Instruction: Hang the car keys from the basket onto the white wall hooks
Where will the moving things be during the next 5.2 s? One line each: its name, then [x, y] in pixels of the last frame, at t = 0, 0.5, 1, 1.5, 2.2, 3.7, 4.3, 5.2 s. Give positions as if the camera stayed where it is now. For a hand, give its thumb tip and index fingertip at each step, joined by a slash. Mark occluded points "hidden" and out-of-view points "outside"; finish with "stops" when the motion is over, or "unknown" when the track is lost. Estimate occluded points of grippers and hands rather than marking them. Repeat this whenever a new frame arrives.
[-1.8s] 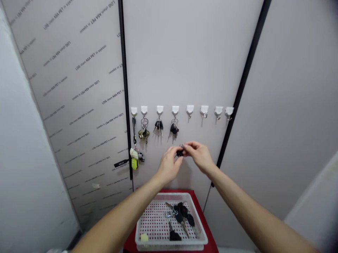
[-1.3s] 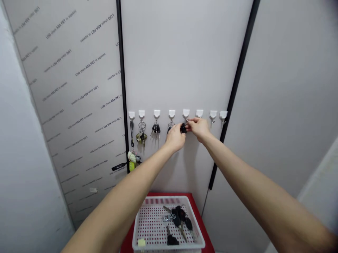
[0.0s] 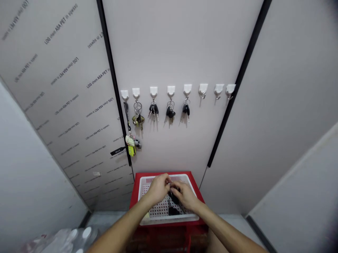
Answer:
black car key with silver clip: [172, 190] [187, 141] [202, 115] [198, 119] stops
black keys with red-marked fob: [185, 194] [185, 194] [185, 194] [185, 194] [179, 193] [215, 109] stops
black-headed car keys: [173, 210] [173, 210] [173, 210] [173, 210] [173, 210] [173, 210] [168, 204] [186, 167]
left hand: [167, 186]/[171, 185] [186, 145]/[186, 136] [202, 123]/[204, 112] [177, 164]/[179, 158] [174, 202]/[177, 195] [197, 148]/[199, 137] [165, 211]/[170, 203] [182, 165]/[180, 171]
right hand: [172, 189]/[168, 189] [189, 132]/[188, 133] [204, 101]/[204, 103] [197, 145]/[194, 142] [182, 191]/[183, 191] [225, 112]/[222, 109] [173, 212]/[172, 212] [192, 166]/[191, 170]

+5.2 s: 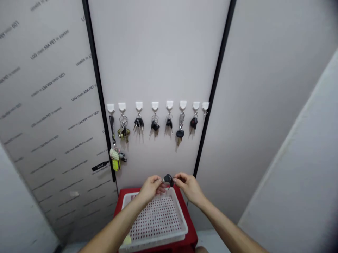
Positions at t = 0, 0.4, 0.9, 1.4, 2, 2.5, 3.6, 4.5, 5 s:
key bunch with olive wheel charm: [124, 131] [124, 131] [124, 131] [123, 130] [122, 127] [112, 111] [136, 205] stops
fanned bunch of black-headed keys: [138, 124] [138, 124] [138, 124] [138, 124] [138, 124] [127, 110] hidden hidden hidden
black keys on large ring: [155, 126] [155, 126] [155, 126] [155, 126] [155, 126] [156, 120] [160, 106] hidden hidden
small black key bunch: [169, 124] [169, 124] [169, 124] [169, 124] [169, 124] [169, 124] [170, 107] hidden hidden
black car key with silver clip: [180, 132] [180, 132] [180, 132] [180, 132] [180, 132] [180, 132] [180, 132] [189, 99] [186, 125]
black keys with red-marked fob: [194, 123] [194, 123] [194, 123] [194, 123] [194, 123] [194, 123] [194, 123] [194, 113] [163, 201]
black-headed car keys: [168, 180] [209, 121] [205, 122] stops
left hand: [165, 178]/[164, 183] [181, 167]/[179, 170] [163, 176]/[160, 178] [130, 132]/[114, 108] [124, 134]/[118, 124] [114, 111]/[118, 111] [155, 112]/[159, 114] [185, 99]/[189, 100] [152, 127]/[153, 125]
right hand: [174, 178]/[174, 183] [211, 117]/[211, 120] [210, 121]/[208, 121] [156, 131]/[168, 106] [141, 129]/[144, 124] [131, 109]/[131, 110] [169, 111]/[167, 114] [194, 115]/[191, 114] [187, 123]/[188, 122]

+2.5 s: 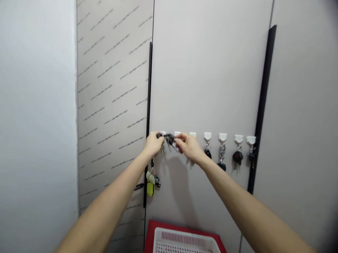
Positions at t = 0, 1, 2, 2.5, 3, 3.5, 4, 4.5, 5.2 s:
black strap keychain with lime green fob: [151, 179] [151, 179] [151, 179] [151, 179] [155, 176] [157, 183] [169, 236] outside outside
key bunch with olive wheel charm: [161, 141] [168, 251] stops
black keys on large ring: [195, 150] [201, 138] hidden hidden hidden hidden hidden hidden hidden
small black key bunch: [208, 153] [211, 140] hidden hidden hidden hidden hidden hidden hidden
black car key with silver clip: [222, 163] [222, 163] [233, 135] [229, 161] [246, 147] [275, 148] [205, 243] hidden hidden
black keys with red-marked fob: [238, 157] [238, 157] [241, 150] outside outside outside hidden hidden hidden
black-headed car keys: [252, 157] [252, 157] [252, 157] [252, 157] [264, 149] [278, 140] outside hidden hidden
left hand: [162, 141]/[164, 141] [198, 145]/[202, 148] [230, 136]/[234, 136] [194, 159]/[193, 156] [157, 152]/[158, 156] [162, 147]/[163, 149] [173, 203]/[174, 209] [172, 236]/[173, 242] [179, 165]/[185, 189]
right hand: [178, 141]/[177, 142] [214, 147]/[211, 148] [243, 154]/[238, 152] [233, 160]/[232, 158] [254, 138]/[248, 138] [273, 140]/[272, 145] [202, 241]/[203, 249] [196, 233]/[201, 249] [203, 168]/[202, 192]

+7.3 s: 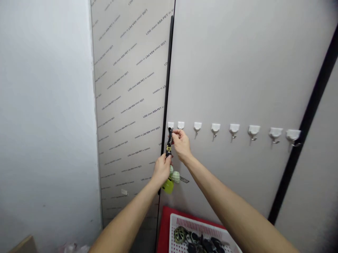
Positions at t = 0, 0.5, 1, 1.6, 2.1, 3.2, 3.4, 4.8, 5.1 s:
black strap keychain with lime green fob: [170, 174] [167, 181] [169, 176] [168, 176] [169, 177] [170, 169] stops
key bunch with olive wheel charm: [181, 235] [181, 235] [181, 235] [181, 235] [181, 235] hidden hidden [210, 240] [210, 249]
left hand: [170, 156]/[173, 159] [168, 162]/[170, 167] [169, 156]/[170, 162] [169, 155]/[170, 161] [169, 158]/[171, 164] [186, 241]/[187, 238] [188, 243]/[187, 241] [209, 245]/[208, 235] [205, 234]/[210, 240]
right hand: [173, 133]/[173, 133] [171, 141]/[171, 141] [170, 136]/[173, 137] [170, 136]/[172, 138] [169, 139]/[170, 140] outside/[204, 252] outside [217, 210]/[218, 214] [214, 210]/[214, 215]

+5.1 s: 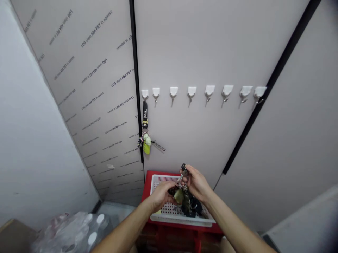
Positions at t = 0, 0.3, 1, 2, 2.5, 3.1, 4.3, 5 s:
key bunch with olive wheel charm: [180, 193] [175, 188] [173, 184] [179, 185] [180, 186] [181, 185] [166, 174] [178, 170]
left hand: [176, 184]/[180, 187] [171, 176]/[180, 185] [178, 194]/[175, 177] [180, 188]/[183, 178] [181, 190]/[184, 179] [179, 188]/[183, 183] [164, 171]/[163, 170] [173, 162]/[175, 157]
right hand: [184, 165]/[184, 169] [185, 161]/[183, 164] [189, 169]/[186, 171] [181, 185]/[178, 182] [183, 187]/[181, 184] [182, 187]/[178, 179] [184, 179]/[179, 170] [178, 154]/[175, 148]

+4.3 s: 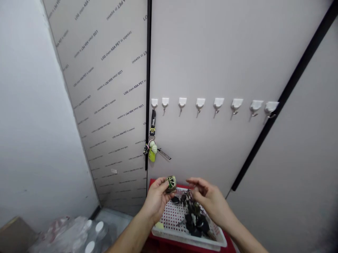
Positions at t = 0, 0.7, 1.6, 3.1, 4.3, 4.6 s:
key bunch with olive wheel charm: [172, 185] [184, 182] [166, 138] [163, 127] stops
black keys on large ring: hidden hidden hidden hidden [178, 165] [180, 124]
left hand: [170, 181]/[169, 181] [181, 173]/[182, 168] [166, 121]/[166, 122] [177, 202]/[180, 200] [178, 159]/[175, 158] [178, 121]/[180, 119]
right hand: [191, 192]/[186, 182] [186, 165]/[183, 158] [171, 124]/[172, 122] [190, 207]/[186, 201] [182, 159]/[179, 162] [184, 117]/[182, 120]

